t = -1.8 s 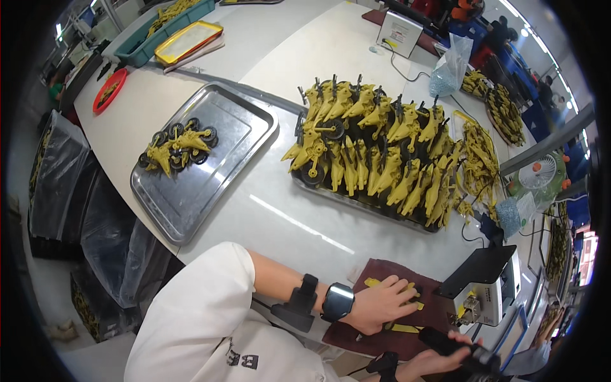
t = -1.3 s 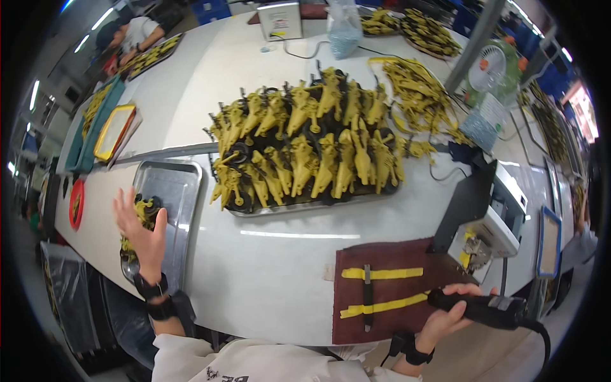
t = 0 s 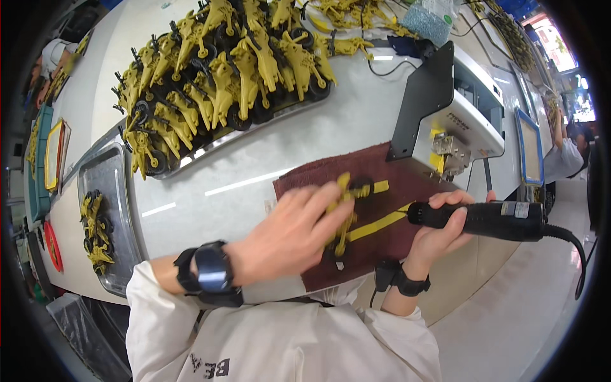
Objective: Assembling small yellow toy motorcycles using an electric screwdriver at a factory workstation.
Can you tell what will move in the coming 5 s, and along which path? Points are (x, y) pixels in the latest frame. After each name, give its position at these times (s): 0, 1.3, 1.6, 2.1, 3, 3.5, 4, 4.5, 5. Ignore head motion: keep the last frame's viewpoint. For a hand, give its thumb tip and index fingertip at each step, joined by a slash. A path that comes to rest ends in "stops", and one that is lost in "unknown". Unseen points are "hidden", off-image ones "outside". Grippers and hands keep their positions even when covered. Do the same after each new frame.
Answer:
black electric screwdriver: (479, 219) (534, 184) (488, 235) (452, 225) (494, 283) (484, 249) (533, 212) (488, 227) (435, 212)
left hand: (314, 254)/(347, 209) (344, 258)/(351, 198) (340, 261)/(355, 205) (327, 265)/(355, 224) (327, 252)/(353, 221) stops
right hand: (463, 207)/(491, 191) (527, 177)/(541, 148) (470, 255)/(514, 172) (426, 247)/(466, 152) (484, 311)/(544, 224) (485, 279)/(518, 186) (552, 207)/(554, 164) (496, 246)/(513, 163) (405, 249)/(457, 138)

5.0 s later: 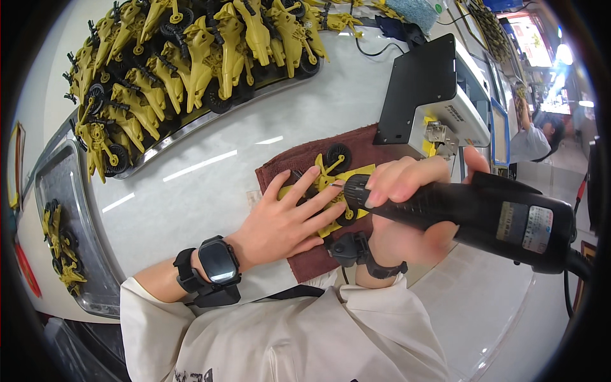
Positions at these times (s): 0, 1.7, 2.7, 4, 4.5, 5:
black electric screwdriver: (463, 212) (485, 172) (503, 225) (456, 253) (513, 241) (478, 254)
right hand: (449, 253)/(473, 137) (459, 168)/(467, 104) (504, 259)/(527, 154) (430, 280)/(449, 204) (522, 260)/(538, 199) (474, 284)/(499, 201)

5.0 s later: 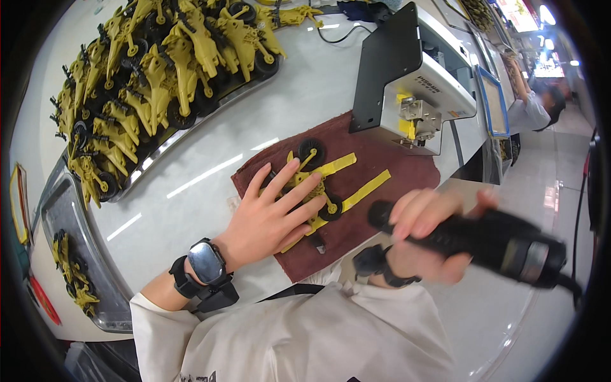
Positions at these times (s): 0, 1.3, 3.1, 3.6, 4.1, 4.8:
black electric screwdriver: (470, 241) (455, 191) (447, 193) (447, 192) (443, 185) (442, 171)
yellow toy motorcycle: (305, 188) (267, 210) (36, 259) (36, 259) (36, 259) (39, 250)
left hand: (303, 228)/(323, 200) (318, 223)/(331, 167) outside unknown
right hand: (467, 276)/(491, 174) (473, 189)/(472, 157) (440, 194)/(443, 161) (438, 192)/(442, 159) (439, 180)/(445, 148) (436, 162)/(441, 137)

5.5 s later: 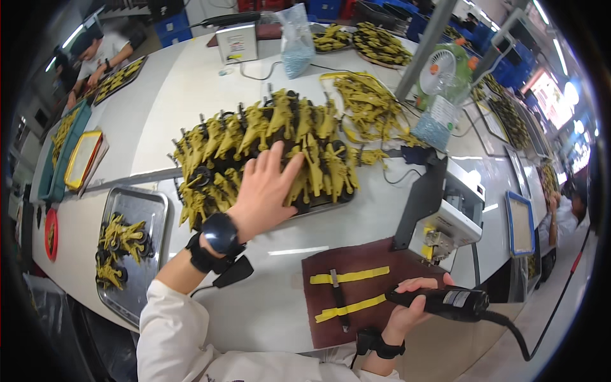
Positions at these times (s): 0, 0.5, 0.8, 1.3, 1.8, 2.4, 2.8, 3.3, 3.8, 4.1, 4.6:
black electric screwdriver: (439, 302) (443, 309) (445, 305) (505, 284) (452, 316) (426, 292) (422, 289) (502, 277) (425, 295) (411, 287) (435, 297)
yellow toy motorcycle: (290, 177) (284, 184) (313, 295) (356, 290) (354, 287) (355, 285) (356, 285) (355, 285) (353, 287) (356, 288) (351, 284)
left hand: (290, 210)/(300, 154) (269, 208)/(297, 162) (295, 307)/(326, 276) (355, 325)/(362, 277) (336, 326)/(362, 293) (339, 323)/(363, 293) (344, 324)/(362, 295) (346, 325)/(365, 292) (344, 324)/(363, 293) (343, 324)/(359, 297) (345, 325)/(364, 295)
right hand: (425, 298)/(448, 273) (429, 306)/(453, 279) (435, 307)/(457, 275) (517, 280)/(530, 243) (446, 338)/(479, 274) (412, 306)/(437, 256) (405, 312)/(426, 259) (511, 267)/(524, 243) (423, 322)/(449, 259) (380, 308)/(415, 255) (435, 333)/(459, 266)

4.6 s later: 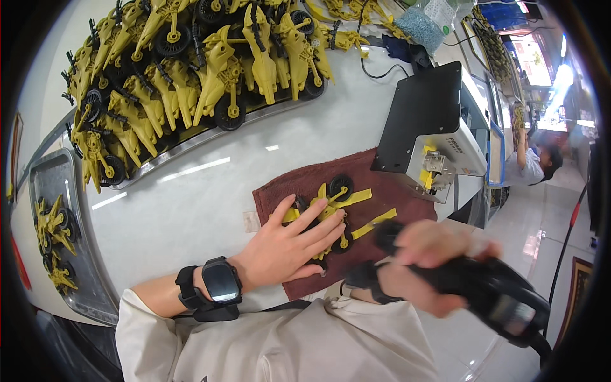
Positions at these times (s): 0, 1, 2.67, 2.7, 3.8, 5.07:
black electric screwdriver: (468, 279) (471, 214) (525, 216) (524, 215) (447, 306) (519, 222)
left hand: (324, 272)/(344, 232) (327, 272)/(347, 230) (323, 269)/(345, 229) (323, 270)/(345, 229) (322, 258)/(345, 224) unknown
right hand: (462, 330)/(503, 240) (468, 225)/(475, 152) (533, 206)/(541, 187) (529, 202)/(538, 184) (429, 331)/(470, 263) (534, 240)/(544, 198)

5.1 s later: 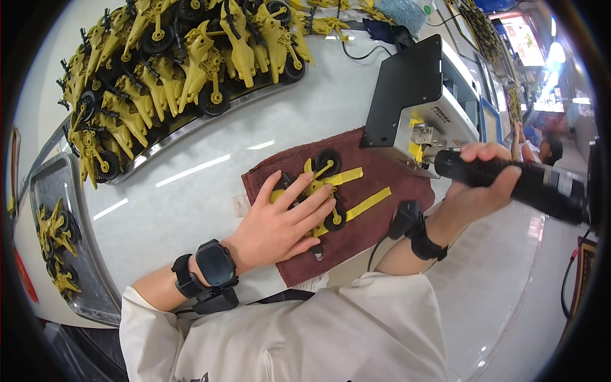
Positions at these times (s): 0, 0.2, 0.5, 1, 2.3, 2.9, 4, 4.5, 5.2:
black electric screwdriver: (511, 181) (470, 268) (427, 297) (404, 296) (446, 200) (451, 222) (505, 220) (464, 222) (444, 211)
yellow toy motorcycle: (318, 196) (318, 196) (318, 195) (319, 196) (55, 229) stops
yellow toy motorcycle: (200, 64) (200, 64) (200, 64) (200, 64) (200, 64) (179, 125) (322, 196) stops
right hand: (529, 195)/(535, 156) (467, 301)/(502, 211) (405, 338)/(459, 250) (360, 317)/(400, 249) (437, 195)/(452, 161) (429, 218)/(449, 172) (515, 229)/(521, 176) (460, 249)/(476, 160) (426, 246)/(434, 156)

